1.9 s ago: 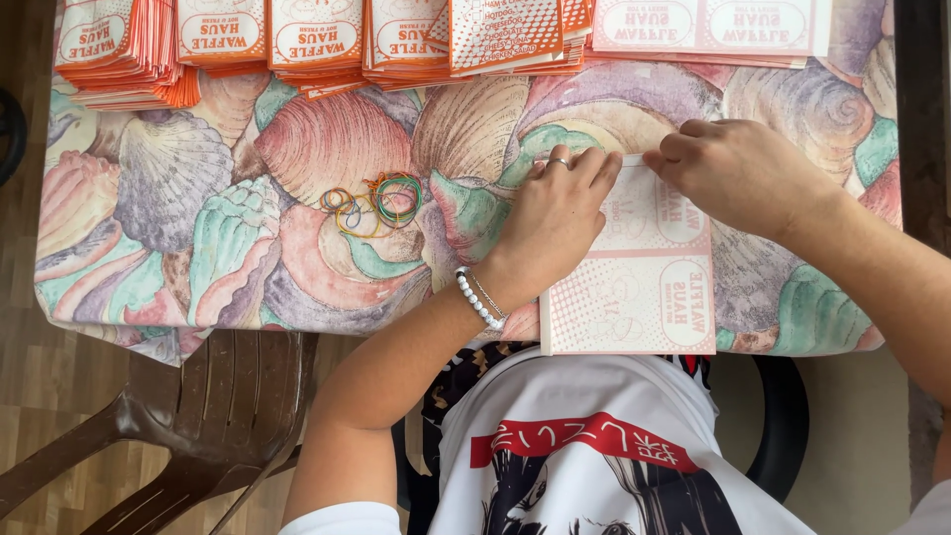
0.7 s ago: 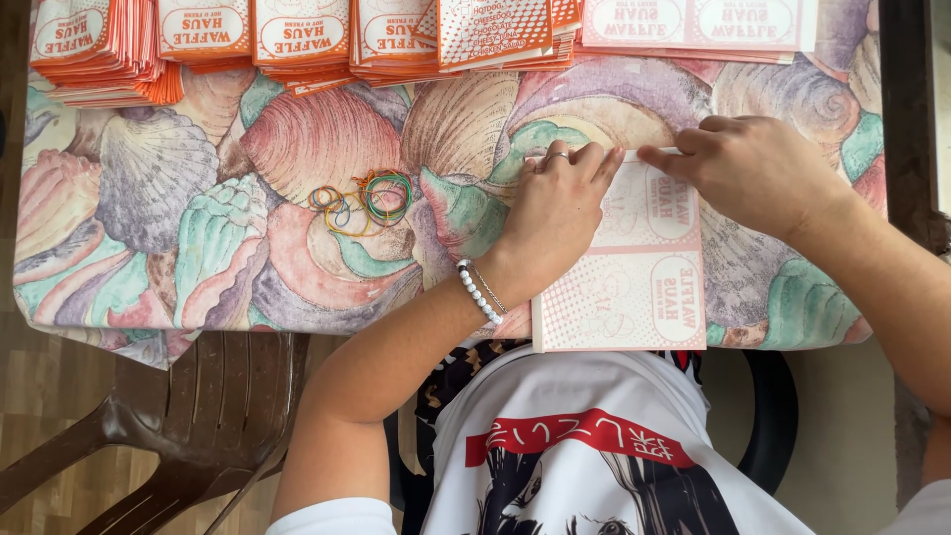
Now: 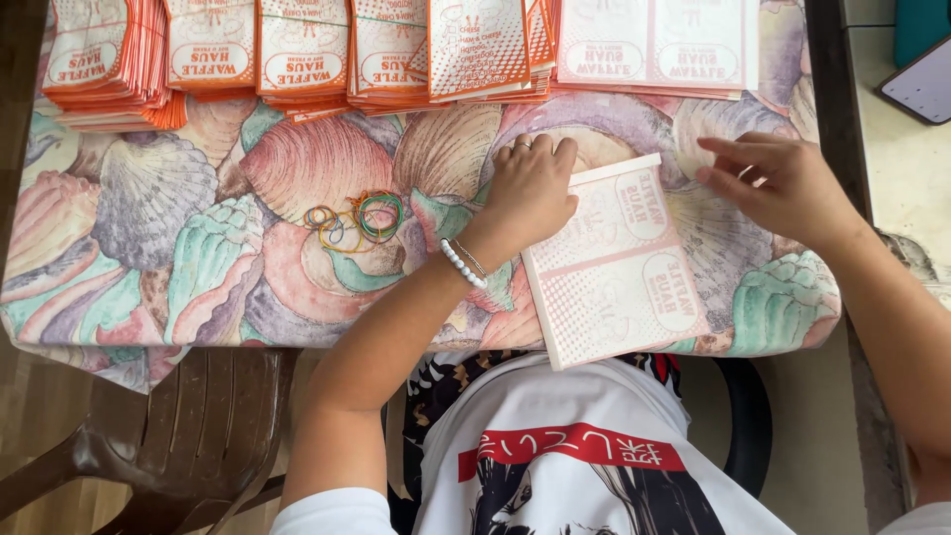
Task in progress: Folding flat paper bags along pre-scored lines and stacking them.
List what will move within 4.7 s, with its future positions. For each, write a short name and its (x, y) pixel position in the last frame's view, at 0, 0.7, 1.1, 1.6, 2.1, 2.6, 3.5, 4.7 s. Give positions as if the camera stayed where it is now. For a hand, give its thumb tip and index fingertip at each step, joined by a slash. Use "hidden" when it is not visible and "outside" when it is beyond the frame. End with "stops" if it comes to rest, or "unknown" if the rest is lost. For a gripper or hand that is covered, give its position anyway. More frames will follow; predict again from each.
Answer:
orange and white Waffle Haus paper bag: (612, 263) (713, 147) (691, 148) (660, 208) (655, 50) (636, 26) (548, 96) (610, 56)
left hand: (569, 194)/(563, 166) (609, 127)/(597, 93) (591, 160)/(599, 146) (574, 136)/(593, 138) outside outside (563, 21)/outside outside
right hand: (706, 178)/(698, 140) (739, 142)/(753, 110) (718, 143)/(733, 115) (809, 198)/(765, 116) (677, 40)/outside (704, 3)/outside (630, 148)/(636, 119) (680, 12)/outside

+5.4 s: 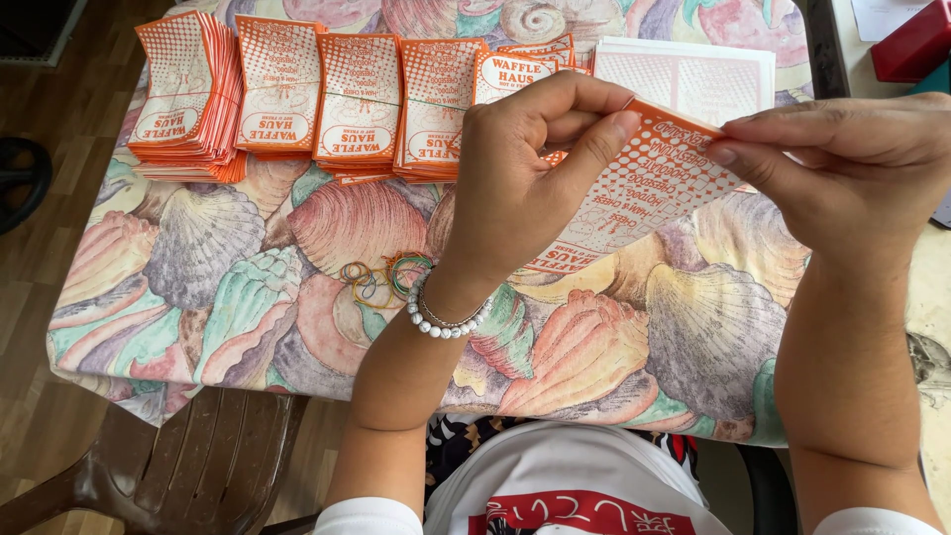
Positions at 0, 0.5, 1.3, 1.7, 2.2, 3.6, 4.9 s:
orange and white Waffle Haus paper bag: (632, 186) (636, 180) (644, 167) (628, 152) (649, 181) (594, 257) (630, 267)
left hand: (630, 119)/(629, 123) (634, 117)/(644, 99) (600, 102)/(602, 96) (600, 109)/(602, 100) (604, 115)/(608, 111) (539, 281)/(538, 285) (560, 304)/(574, 269)
right hand: (699, 141)/(743, 118) (699, 139)/(740, 119) (732, 141)/(797, 105) (702, 149)/(726, 140) (757, 158)/(882, 39) (585, 302)/(585, 301) (615, 313)/(606, 309)

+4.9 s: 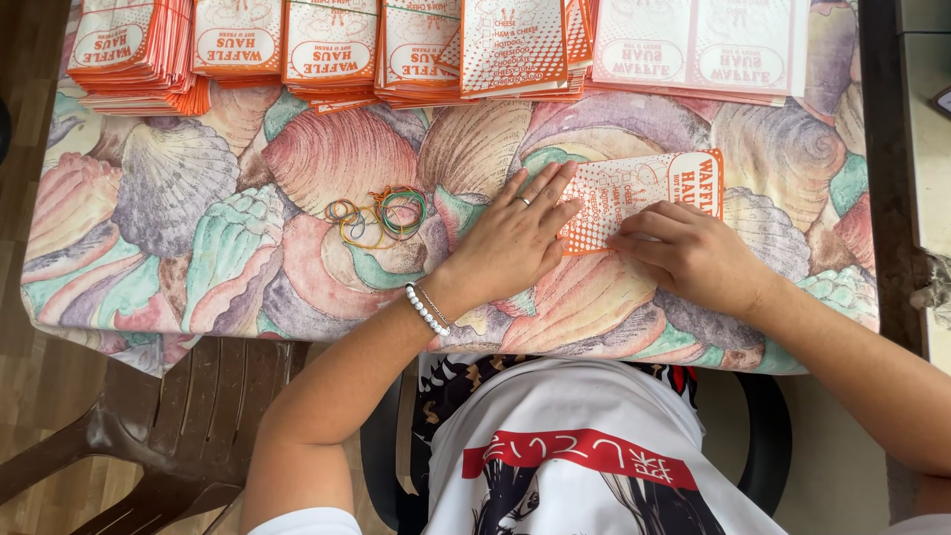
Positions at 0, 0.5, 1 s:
right hand: (625, 250)/(614, 246) (656, 250)/(626, 245) (584, 200)/(578, 163)

